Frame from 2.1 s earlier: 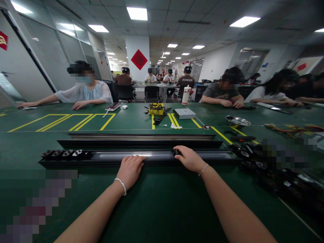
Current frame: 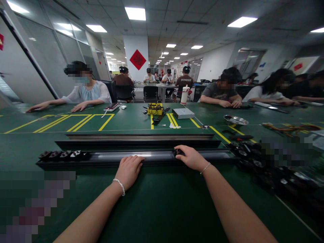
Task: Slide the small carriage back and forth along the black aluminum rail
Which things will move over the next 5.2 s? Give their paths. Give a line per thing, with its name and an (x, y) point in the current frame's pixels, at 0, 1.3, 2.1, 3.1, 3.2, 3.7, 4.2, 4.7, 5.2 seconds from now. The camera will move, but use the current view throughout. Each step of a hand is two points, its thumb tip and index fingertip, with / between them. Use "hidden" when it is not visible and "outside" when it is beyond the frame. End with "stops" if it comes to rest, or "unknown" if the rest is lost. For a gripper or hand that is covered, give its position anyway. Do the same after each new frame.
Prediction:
left hand: (141, 163)/(144, 160) (141, 163)/(144, 160) (141, 163)/(144, 160) (161, 166)/(162, 160) (168, 165)/(167, 160) (171, 163)/(173, 159) stops
right hand: (177, 156)/(174, 149) (179, 156)/(176, 149) (180, 156)/(177, 148) (180, 155)/(178, 148) (180, 155)/(178, 148) (181, 155)/(179, 148) stops

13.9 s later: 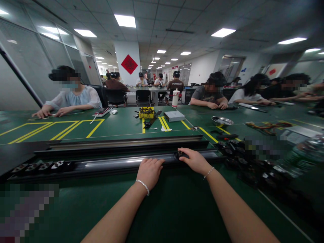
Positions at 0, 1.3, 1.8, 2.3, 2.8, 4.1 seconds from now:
right hand: (181, 157)/(178, 149) (180, 156)/(180, 152) (180, 156)/(180, 152) (181, 156)/(181, 151) (182, 157)/(185, 157) (182, 156)/(186, 159)

